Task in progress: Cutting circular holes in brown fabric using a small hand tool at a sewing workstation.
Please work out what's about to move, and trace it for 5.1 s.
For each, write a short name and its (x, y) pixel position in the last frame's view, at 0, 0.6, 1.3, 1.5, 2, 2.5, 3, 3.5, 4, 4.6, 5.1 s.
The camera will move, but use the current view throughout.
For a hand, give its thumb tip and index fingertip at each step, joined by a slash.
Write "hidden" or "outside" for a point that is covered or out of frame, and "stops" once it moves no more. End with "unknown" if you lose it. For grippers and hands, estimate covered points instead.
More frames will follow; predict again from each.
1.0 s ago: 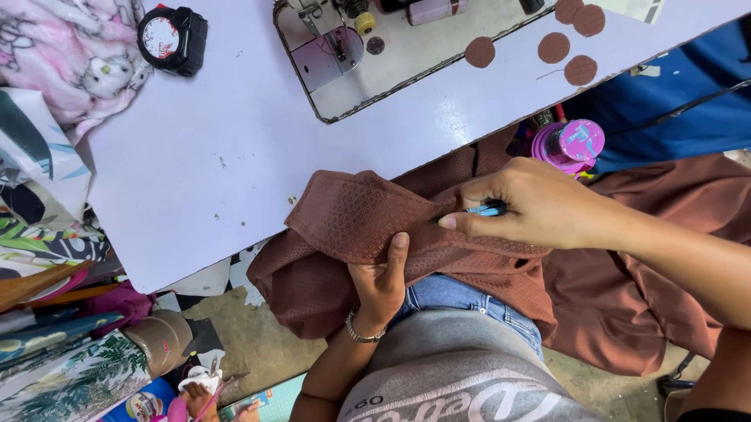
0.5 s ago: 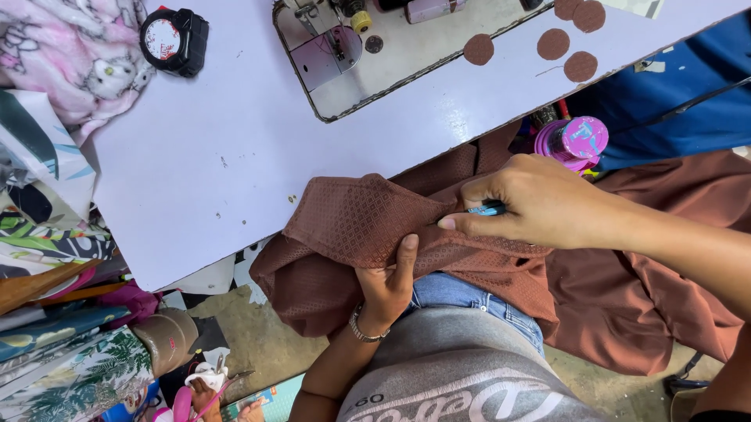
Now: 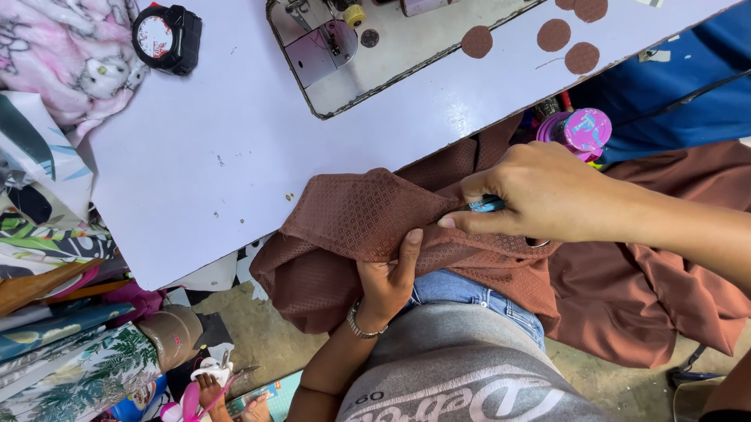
blue thread snips: (481, 205) (475, 203) (465, 212) (463, 215) (435, 211) (433, 209) (446, 216) (453, 220) (456, 225) (457, 227) (460, 230)
left hand: (422, 236)/(406, 211) (423, 235)/(423, 216) (413, 238)/(425, 240) (413, 240)/(425, 233) (380, 221)/(369, 256) (379, 222)/(368, 257) (382, 220)/(377, 247) (384, 222)/(394, 224) (386, 223)/(385, 242) (390, 221)/(386, 203) (397, 219)/(390, 188)
right hand: (449, 224)/(478, 215) (451, 221)/(481, 206) (444, 237)/(485, 205) (447, 235)/(483, 206) (449, 196)/(497, 204) (443, 195)/(485, 198) (449, 212)/(488, 200) (447, 237)/(485, 202) (448, 240)/(480, 219) (447, 238)/(475, 225) (443, 239)/(474, 235)

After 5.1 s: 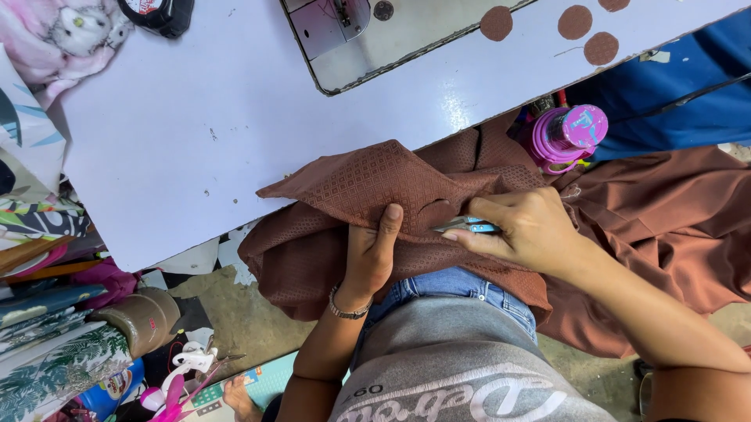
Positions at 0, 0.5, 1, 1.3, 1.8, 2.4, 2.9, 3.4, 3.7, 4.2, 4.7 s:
brown patterned fabric: (413, 204) (417, 196) (419, 191) (421, 190) (427, 184) (455, 179) (461, 178) (460, 179) (451, 188) (450, 198) (443, 204)
blue thread snips: (469, 225) (469, 228) (468, 230) (471, 231) (473, 227) (460, 225) (457, 223) (455, 222) (456, 222) (522, 212) (467, 194)
brown fabric circle: hidden hidden (434, 211) (431, 212) (428, 208) (430, 199) (433, 195) (431, 192) (467, 175) hidden hidden
left hand: (402, 210)/(395, 178) (404, 206)/(402, 169) (396, 212)/(386, 172) (397, 219)/(380, 180) (392, 219)/(377, 186) (400, 216)/(374, 184) (400, 214)/(368, 185) (400, 215)/(369, 189) (395, 213)/(366, 185) (382, 198)/(363, 168) (367, 209)/(365, 174)
right hand: (453, 233)/(483, 230) (450, 231)/(483, 237) (448, 232)/(476, 238) (451, 231)/(477, 239) (453, 231)/(473, 234) (438, 221)/(455, 234) (435, 216)/(450, 232) (437, 213)/(447, 230) (435, 209)/(444, 230) (475, 216)/(501, 204) (456, 187)/(471, 194)

